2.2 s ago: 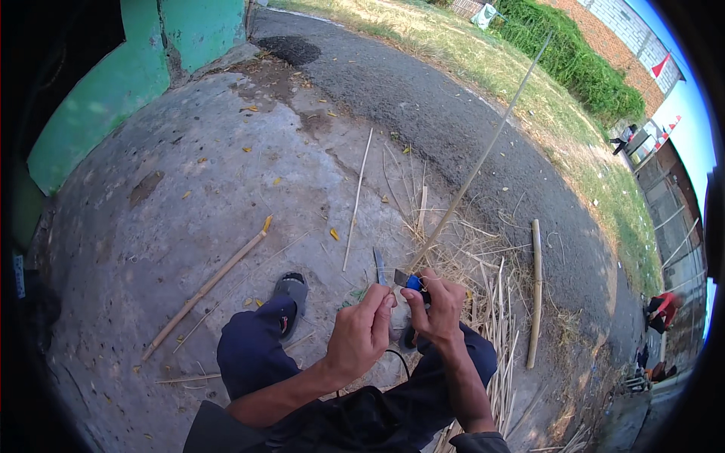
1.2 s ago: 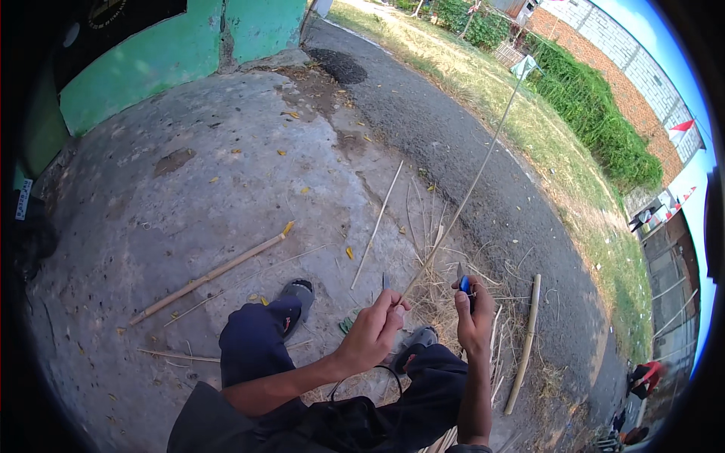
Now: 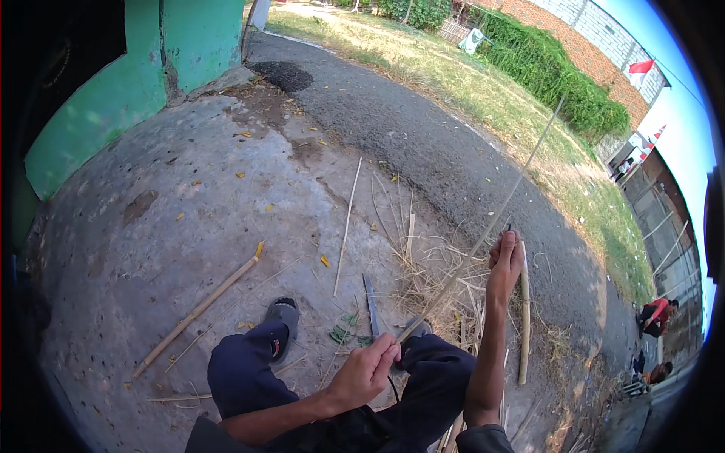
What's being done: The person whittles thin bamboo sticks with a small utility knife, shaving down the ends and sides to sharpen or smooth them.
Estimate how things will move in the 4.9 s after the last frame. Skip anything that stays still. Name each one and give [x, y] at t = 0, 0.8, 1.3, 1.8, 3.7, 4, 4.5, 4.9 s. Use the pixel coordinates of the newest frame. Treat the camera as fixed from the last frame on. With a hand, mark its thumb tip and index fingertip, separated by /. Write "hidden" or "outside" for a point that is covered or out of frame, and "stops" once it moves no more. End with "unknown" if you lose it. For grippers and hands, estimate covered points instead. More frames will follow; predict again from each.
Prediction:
long thin bamboo stick: [494, 221] [445, 191] [493, 225] [445, 198] [474, 217] [452, 197] [435, 219] [423, 221]
blue utility knife: [507, 233] [393, 312] [473, 247] [397, 321] [477, 276] [522, 273] [482, 287] [438, 284]
left hand: [396, 349]/[396, 355] [377, 324]/[380, 329] [395, 346]/[396, 355] [382, 330]/[386, 346] [392, 329]/[392, 334] [382, 321]/[386, 332] [382, 318]/[393, 333] [385, 313]/[393, 326]
right hand: [508, 232]/[496, 238] [386, 321]/[398, 306] [457, 261]/[458, 262] [390, 329]/[401, 315] [458, 270]/[455, 270] [511, 270]/[514, 265] [482, 276]/[473, 286] [438, 290]/[434, 290]

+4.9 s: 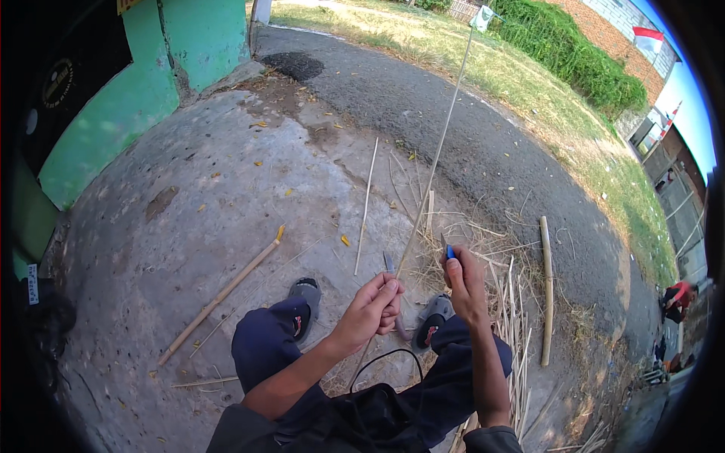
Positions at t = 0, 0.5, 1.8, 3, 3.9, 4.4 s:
long thin bamboo stick: [428, 187] [440, 178] [478, 175] [461, 166] [452, 243] [421, 238]
blue utility knife: [450, 253] [410, 277] [452, 254] [410, 281] [518, 187] [478, 259]
left hand: [394, 281]/[403, 294] [394, 286]/[399, 303] [403, 294]/[405, 300] [393, 287]/[391, 300] [340, 357]/[339, 363] [336, 340]/[340, 342]
right hand: [449, 259]/[446, 259] [406, 287]/[414, 274] [424, 263]/[424, 264] [402, 291]/[410, 277] [516, 182]/[513, 194] [476, 250]/[475, 269]

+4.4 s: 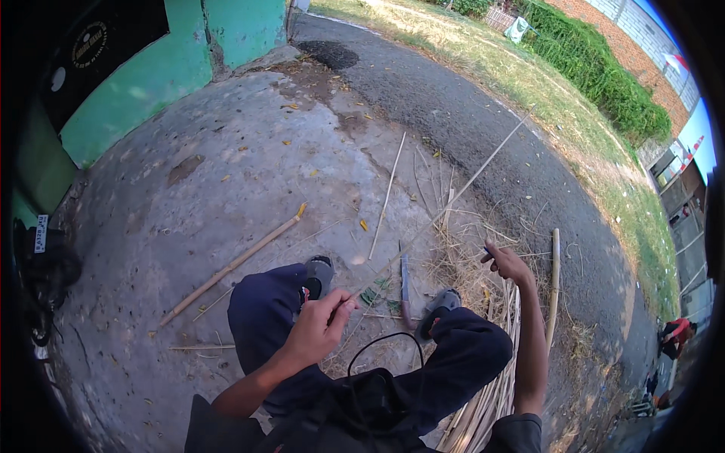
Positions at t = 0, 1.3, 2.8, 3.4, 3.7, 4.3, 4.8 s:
long thin bamboo stick: [439, 215] [485, 207] [513, 213] [520, 217] [526, 208] [528, 201] [527, 192]
blue utility knife: [488, 251] [439, 301] [426, 324] [438, 319] [438, 317] [435, 315] [439, 306]
left hand: [349, 303]/[352, 308] [405, 314]/[408, 312] [406, 333]/[405, 330] [411, 330]/[409, 331] [411, 333]/[410, 331] [405, 331]/[405, 331] [405, 326]/[403, 326]
right hand: [487, 243]/[484, 262] [429, 308]/[432, 301] [409, 332]/[421, 315] [418, 323]/[435, 308] [419, 320]/[434, 307] [416, 323]/[430, 307] [423, 308]/[436, 302]

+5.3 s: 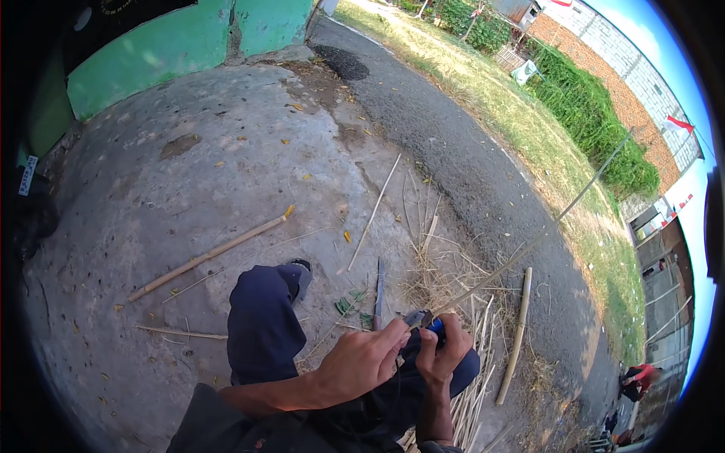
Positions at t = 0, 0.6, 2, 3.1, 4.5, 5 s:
long thin bamboo stick: [535, 238] [497, 227] [495, 222] [490, 216] [384, 191] [375, 194]
blue utility knife: [435, 325] [416, 334] [428, 330] [415, 308] [368, 252] [365, 253]
left hand: [402, 341]/[399, 337] [380, 332]/[379, 337] [381, 325]/[382, 329] [393, 326]/[392, 334] [353, 276]/[350, 288] [350, 281]/[349, 292]
right hand: [416, 324]/[431, 322] [399, 342]/[410, 325] [414, 335]/[418, 321] [401, 306]/[409, 304] [362, 256]/[371, 255] [359, 259]/[367, 256]

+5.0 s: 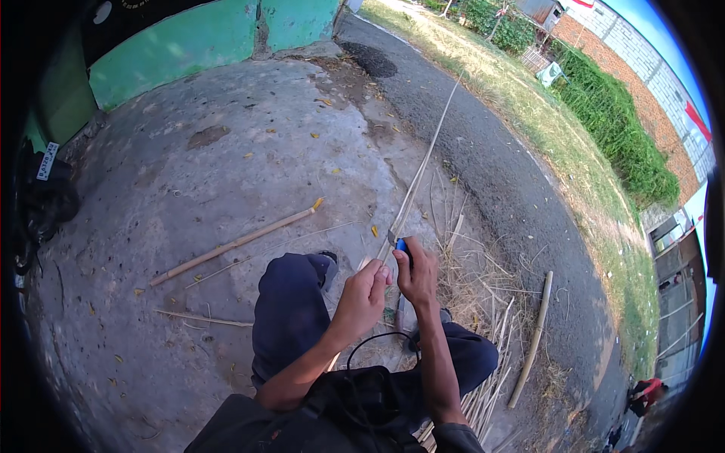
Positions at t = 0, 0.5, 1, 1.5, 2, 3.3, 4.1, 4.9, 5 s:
long thin bamboo stick: [413, 187] [428, 183] [436, 168] [460, 183] [420, 183] [493, 183] [482, 180] [524, 228] [483, 200]
blue utility knife: [400, 245] [409, 246] [407, 254] [415, 263] [458, 254] [428, 286] [486, 285] [500, 258] [507, 253]
left hand: [386, 270]/[384, 281] [389, 272]/[389, 284] [392, 281]/[388, 292] [394, 287]/[394, 303] [372, 287]/[374, 303] [401, 315]/[400, 329] [385, 314]/[385, 325] [417, 352]/[414, 358] [399, 343]/[396, 355]
right hand: [394, 250]/[402, 247] [401, 250]/[408, 248] [399, 260]/[409, 258] [409, 266]/[417, 263] [449, 261]/[449, 260] [414, 290]/[422, 291] [483, 293]/[472, 287] [495, 265]/[484, 266] [521, 251]/[500, 255]

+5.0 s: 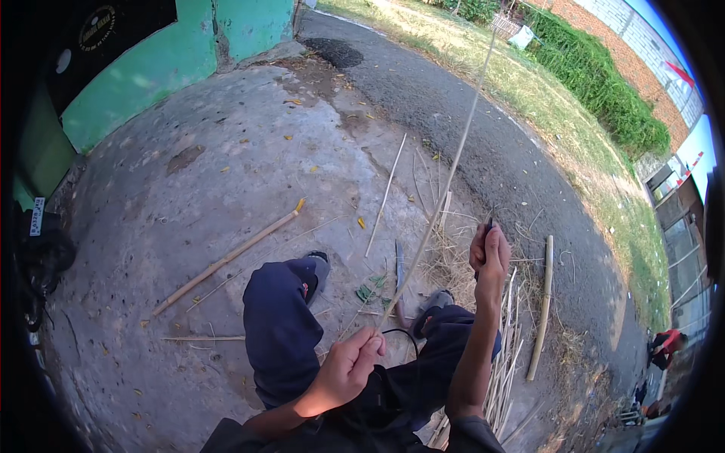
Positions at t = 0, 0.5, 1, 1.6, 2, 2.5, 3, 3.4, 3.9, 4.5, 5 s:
long thin bamboo stick: [451, 176] [510, 190] [489, 161] [486, 155] [472, 154] [509, 177] [458, 147] [459, 147] [462, 158] [472, 201] [423, 261]
blue utility knife: [489, 229] [484, 239] [475, 223] [430, 254] [424, 247] [517, 204] [423, 248] [413, 251] [433, 232] [490, 195] [540, 211]
left hand: [380, 342]/[380, 354] [408, 307]/[410, 312] [434, 246]/[441, 264] [418, 257]/[416, 266] [411, 251]/[408, 264] [416, 276]/[413, 286] [398, 253]/[400, 265] [401, 251]/[402, 264] [405, 257]/[403, 270] [390, 286]/[387, 294] [297, 362]/[299, 364]
right hand: [505, 225]/[482, 231] [452, 242]/[448, 236] [469, 228]/[464, 221] [421, 263]/[431, 246] [417, 253]/[428, 242] [515, 205]/[513, 212] [419, 256]/[425, 244] [410, 259]/[416, 248] [427, 237]/[435, 228] [484, 197]/[488, 196] [543, 205]/[539, 210]

